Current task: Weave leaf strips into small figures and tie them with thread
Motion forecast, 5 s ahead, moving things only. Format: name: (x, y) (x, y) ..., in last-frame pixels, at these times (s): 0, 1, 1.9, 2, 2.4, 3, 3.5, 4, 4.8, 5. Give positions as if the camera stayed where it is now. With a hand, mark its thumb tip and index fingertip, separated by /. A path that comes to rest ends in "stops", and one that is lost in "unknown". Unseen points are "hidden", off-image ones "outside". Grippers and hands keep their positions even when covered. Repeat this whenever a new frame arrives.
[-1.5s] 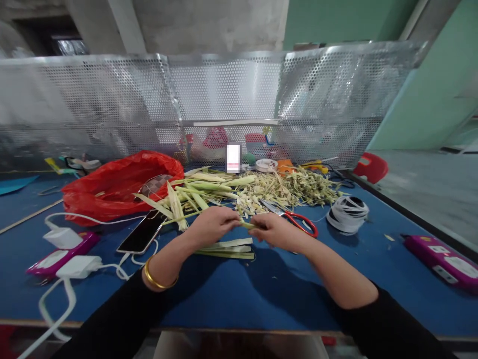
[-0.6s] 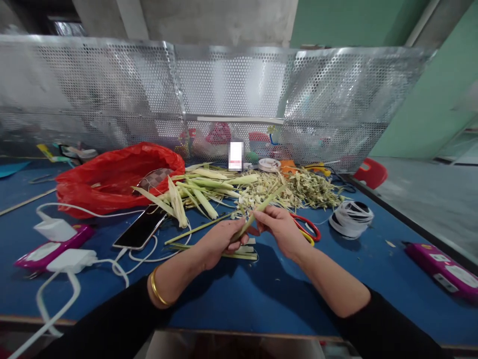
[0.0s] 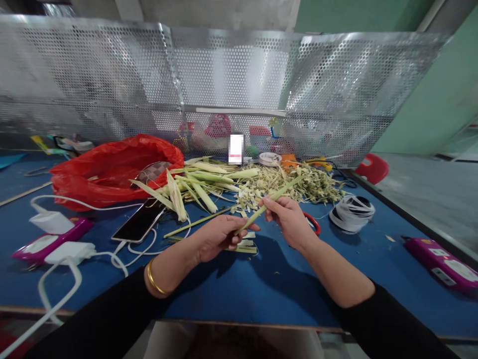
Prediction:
single green leaf strip: (259, 211) (251, 220) (251, 216) (252, 218) (289, 209) (278, 225) (284, 232) (273, 227) (269, 196) hidden
bundle of green leaf strips: (242, 246) (242, 246) (242, 246) (242, 246) (242, 246) (236, 246) (285, 212) (258, 215) (265, 211) (270, 209)
left hand: (252, 219)/(258, 231) (255, 227)/(250, 231) (254, 225)/(248, 229) (255, 226)/(251, 234) (220, 218)/(219, 218) (206, 233)/(205, 240) (241, 170)/(239, 168) (256, 194)/(255, 200) (266, 200)/(268, 202) (267, 201)/(267, 203)
right hand: (264, 199)/(260, 206) (258, 203)/(257, 211) (266, 195)/(261, 201) (262, 199)/(259, 207) (309, 174)/(306, 186) (251, 214)/(251, 216) (260, 206)/(257, 213) (257, 208)/(265, 221) (260, 204)/(269, 209) (258, 205)/(267, 203)

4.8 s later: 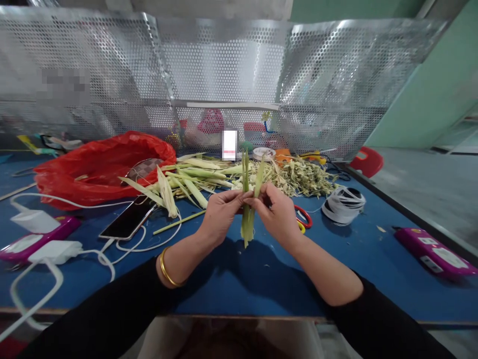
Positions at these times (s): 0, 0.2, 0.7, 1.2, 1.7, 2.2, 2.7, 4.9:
bundle of green leaf strips: (246, 202) (248, 200) (238, 198) (230, 209) (229, 236) (228, 226) (225, 227) (272, 216)
red and yellow handled scissors: (301, 217) (301, 217) (301, 217) (301, 217) (301, 217) (301, 217) (283, 210) (343, 219)
left hand: (254, 193)/(257, 196) (255, 194)/(256, 197) (240, 184)/(238, 188) (231, 177)/(238, 180) (258, 203)/(259, 218) (257, 203)/(257, 218) (251, 196)/(246, 205) (296, 187)/(295, 191)
right hand: (249, 198)/(258, 203) (247, 199)/(257, 197) (235, 207)/(235, 212) (227, 216)/(228, 232) (254, 191)/(251, 194) (254, 192)/(256, 199) (300, 212)/(299, 213) (324, 211)/(327, 219)

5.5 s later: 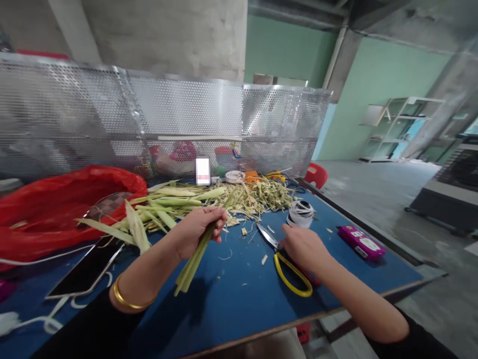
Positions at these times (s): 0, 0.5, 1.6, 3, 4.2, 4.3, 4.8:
bundle of green leaf strips: (200, 249) (182, 256) (215, 218) (213, 228) (210, 222) (212, 222) (217, 229)
red and yellow handled scissors: (283, 258) (274, 248) stops
left hand: (228, 212)/(225, 221) (210, 217)/(207, 229) (211, 223)/(210, 234) (214, 225)/(210, 238) (214, 219)/(216, 223) (214, 220)/(216, 223) (216, 229)/(218, 237)
right hand: (281, 240)/(280, 238) (206, 236)/(206, 235) (231, 213)/(235, 222) (221, 236)/(221, 245) (224, 221)/(225, 224) (222, 224)/(221, 229) (222, 233)/(223, 243)

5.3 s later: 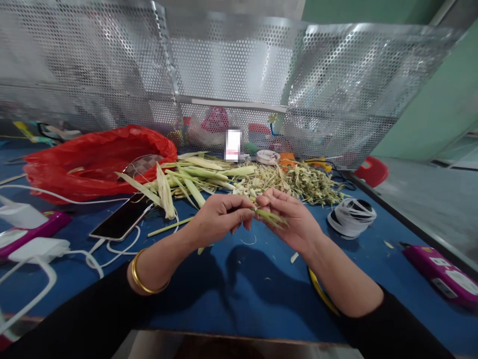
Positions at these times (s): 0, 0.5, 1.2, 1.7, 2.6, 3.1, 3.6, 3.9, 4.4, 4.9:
bundle of green leaf strips: (258, 212) (232, 215) (222, 229) (208, 252) (222, 259) (257, 274) (263, 283) (261, 279) (258, 272) (258, 275)
left hand: (255, 213)/(255, 221) (243, 201)/(246, 206) (253, 208)/(250, 217) (244, 205)/(245, 214) (243, 212)/(243, 210) (248, 223)/(243, 230) (241, 234)/(239, 240) (239, 237)/(239, 239) (234, 233)/(235, 239) (235, 228)/(234, 233)
right hand: (265, 199)/(270, 203) (255, 205)/(255, 211) (258, 202)/(261, 213) (255, 211)/(251, 221) (254, 208)/(254, 218) (257, 212)/(260, 221) (248, 232)/(253, 239) (251, 233)/(252, 239) (252, 228)/(255, 236) (249, 238)/(246, 247)

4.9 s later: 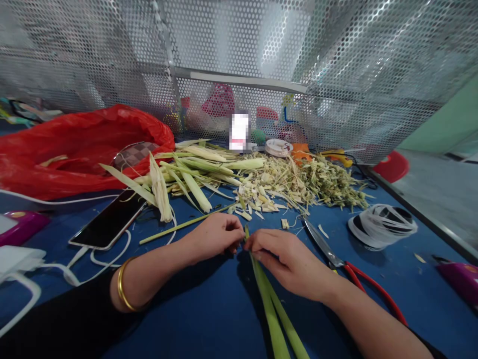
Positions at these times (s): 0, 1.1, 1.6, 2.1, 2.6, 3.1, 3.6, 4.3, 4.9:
bundle of green leaf strips: (272, 300) (265, 285) (261, 291) (240, 303) (220, 286) (220, 282) (222, 286) (223, 294) (233, 301)
left hand: (243, 236)/(242, 242) (241, 220)/(241, 224) (258, 243)/(245, 209) (253, 246)/(263, 237) (259, 232)/(255, 233) (257, 225)/(249, 227) (257, 225)/(251, 228) (260, 234)/(252, 236) (258, 245)/(250, 233)
right hand: (260, 252)/(258, 263) (268, 225)/(265, 232) (264, 229)/(259, 237) (261, 234)/(258, 242) (274, 214)/(271, 217) (250, 240)/(254, 243) (261, 230)/(265, 236) (263, 230)/(264, 238) (263, 232)/(266, 241)

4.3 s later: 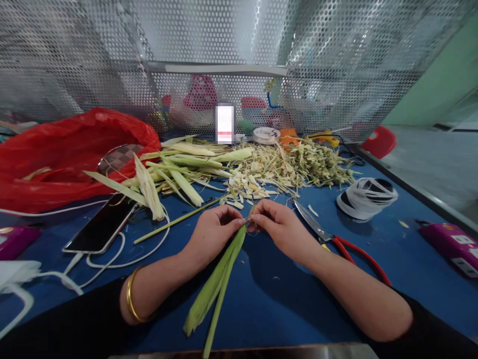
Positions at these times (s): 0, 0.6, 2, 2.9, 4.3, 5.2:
bundle of green leaf strips: (219, 279) (229, 284) (225, 275) (225, 275) (222, 288) (221, 292)
left hand: (250, 220)/(243, 223) (249, 231)/(241, 221) (249, 217)/(244, 217) stops

